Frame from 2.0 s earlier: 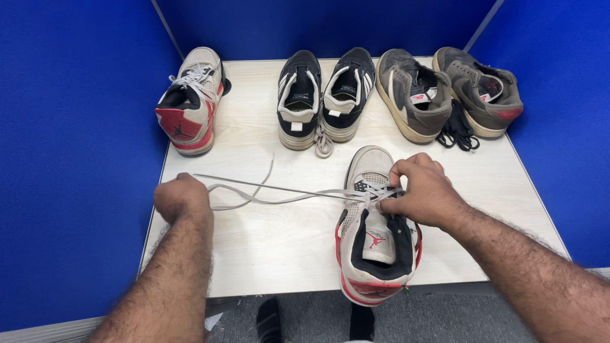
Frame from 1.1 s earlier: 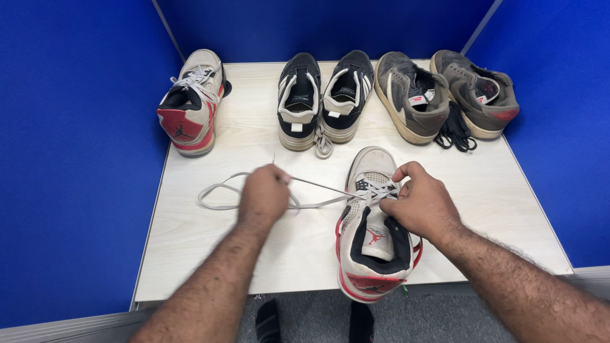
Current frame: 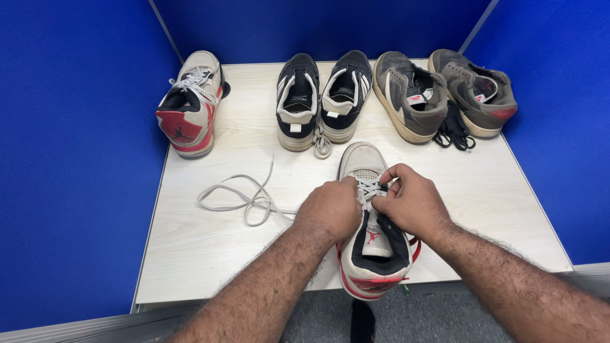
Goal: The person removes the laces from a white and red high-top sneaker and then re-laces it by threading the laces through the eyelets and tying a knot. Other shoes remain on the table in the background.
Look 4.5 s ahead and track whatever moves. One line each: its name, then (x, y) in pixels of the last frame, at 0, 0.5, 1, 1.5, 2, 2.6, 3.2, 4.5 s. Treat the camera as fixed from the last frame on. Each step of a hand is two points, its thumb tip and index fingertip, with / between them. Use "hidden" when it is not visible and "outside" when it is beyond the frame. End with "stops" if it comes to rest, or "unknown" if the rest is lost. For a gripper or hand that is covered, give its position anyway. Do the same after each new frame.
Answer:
light grey shoelace: (267, 203) (267, 203) (269, 200) (291, 188) (313, 183) (330, 177) (329, 195) (305, 193)
left hand: (352, 205)/(347, 197) (361, 212)/(352, 198) (333, 164)/(329, 184) (386, 180)/(382, 190) (289, 175)/(284, 174) (316, 65)/(337, 90) (374, 126)/(357, 142) (379, 213)/(362, 205)
right hand: (378, 203)/(385, 187) (377, 203)/(385, 186) (385, 180)/(385, 180) (382, 130)/(360, 154) (452, 83)/(434, 93) (352, 188)/(344, 190) (376, 131)/(372, 121) (392, 198)/(390, 199)

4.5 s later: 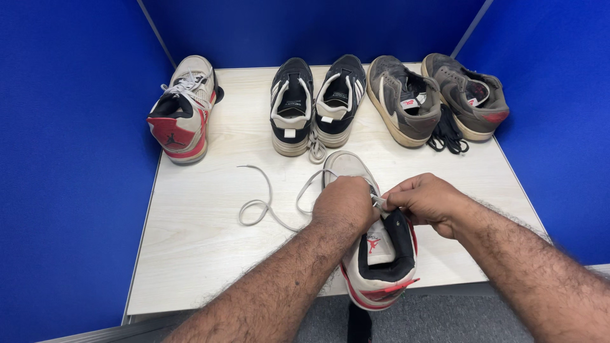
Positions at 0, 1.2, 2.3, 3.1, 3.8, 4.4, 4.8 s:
white and red high-top sneaker: (372, 232) (370, 233) (364, 231) (358, 224) stops
light grey shoelace: (300, 200) (300, 203) (355, 195) (351, 193) (357, 188) (360, 188) (362, 192)
left hand: (375, 219)/(358, 211) (369, 206)/(360, 206) (357, 215)/(317, 186) (326, 212)/(320, 206) (337, 199)/(331, 188) (349, 204)/(341, 198) (345, 193)/(340, 175)
right hand: (388, 203)/(386, 204) (392, 194)/(383, 200) (397, 191)/(393, 186) (369, 197)/(371, 195) (383, 192)/(380, 180) (374, 199)/(370, 196) (392, 192)/(392, 191)

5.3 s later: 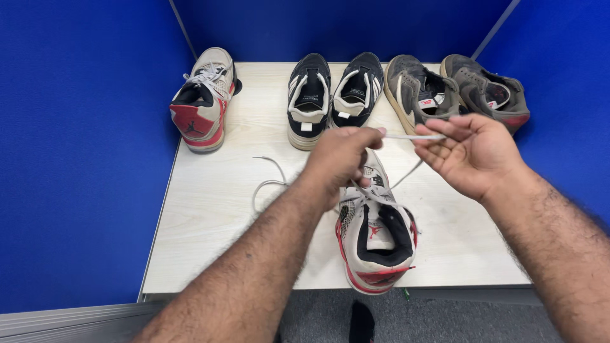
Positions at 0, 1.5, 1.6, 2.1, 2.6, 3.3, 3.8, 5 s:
light grey shoelace: (381, 176) (388, 187) (379, 188) (358, 187) (361, 188) (291, 192) (322, 195) (277, 201)
left hand: (380, 134)/(380, 149) (399, 171)/(371, 184) (384, 206)/(357, 202) (362, 205)/(355, 207) (361, 209)/(356, 209) (209, 164)/(203, 164) (309, 189)/(305, 193) (352, 205)/(344, 202)
right hand: (456, 119)/(429, 122) (393, 168)/(395, 166) (393, 184)/(391, 179) (371, 213)/(376, 206) (365, 205)/(368, 204) (373, 207)/(378, 182) (379, 203)/(387, 176) (382, 209)/(390, 196)

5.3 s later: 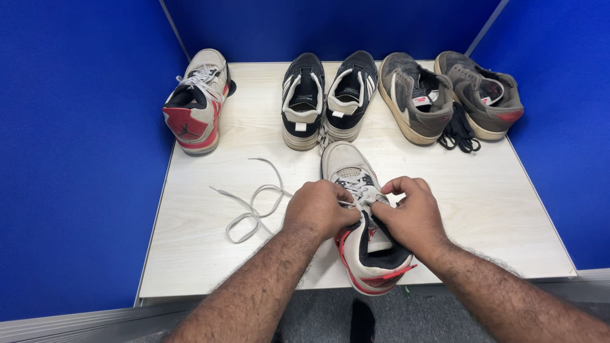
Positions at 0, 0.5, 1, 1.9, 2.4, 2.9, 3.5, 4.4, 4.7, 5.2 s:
light grey shoelace: (270, 204) (269, 205) (349, 190) (348, 183) (333, 191) (291, 201) stops
left hand: (356, 218)/(348, 207) (335, 210)/(320, 207) (359, 150)/(357, 142) (346, 143)/(333, 157) (321, 94)/(316, 108) (376, 207)/(365, 203) (377, 205)/(357, 194) (364, 204)/(352, 194) (366, 203)/(356, 192) (370, 206)/(365, 203)
right hand: (377, 209)/(386, 195) (374, 208)/(381, 191) (379, 150)/(361, 170) (376, 137)/(363, 148) (380, 176)/(383, 176) (387, 203)/(386, 207) (393, 198)/(385, 206) stops

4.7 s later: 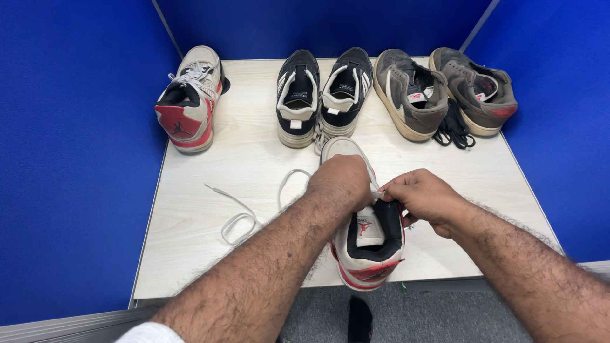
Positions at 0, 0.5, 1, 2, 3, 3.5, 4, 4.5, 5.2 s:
white and red high-top sneaker: (362, 214) (361, 214) (362, 212) (354, 210) (323, 202) (324, 207) stops
light grey shoelace: (282, 201) (283, 203) (284, 201) (350, 186) (329, 180) (327, 187) (325, 187) (339, 186) (337, 185)
left hand: (361, 201)/(352, 190) (366, 203)/(360, 201) (367, 199)/(363, 200) (343, 219)/(325, 198) (297, 177)/(295, 189) (308, 196)/(306, 197) (306, 202)/(299, 189) (311, 164)/(309, 149) (316, 118)/(304, 138)
right hand: (388, 194)/(382, 202) (389, 194)/(381, 201) (383, 192)/(377, 192) (381, 201)/(384, 202) (352, 196)/(359, 199) (353, 201)/(350, 197) (343, 202)/(345, 198) (400, 148)/(382, 145) (405, 137)/(397, 124)

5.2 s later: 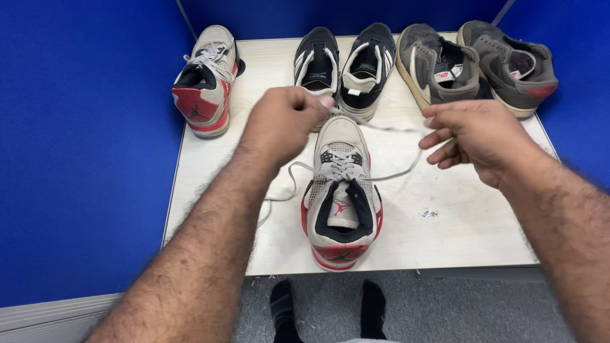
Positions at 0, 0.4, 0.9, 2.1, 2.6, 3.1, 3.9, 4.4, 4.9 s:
light grey shoelace: (357, 170) (356, 162) (339, 172) (339, 169) (333, 172) (309, 182) (326, 178) (319, 178) (312, 181)
left hand: (337, 100)/(323, 120) (366, 132)/(357, 142) (349, 200)/(318, 196) (323, 182)/(327, 186) (314, 173)/(312, 177) (278, 167)/(277, 153) (317, 181)/(314, 187) (315, 180)/(315, 171) (329, 178)/(323, 198)
right hand: (431, 119)/(423, 106) (380, 145)/(377, 138) (355, 176)/(356, 173) (336, 190)/(341, 192) (343, 194)/(353, 174) (365, 187)/(378, 152) (369, 188)/(383, 150) (369, 191)/(381, 153) (366, 192)/(377, 152)

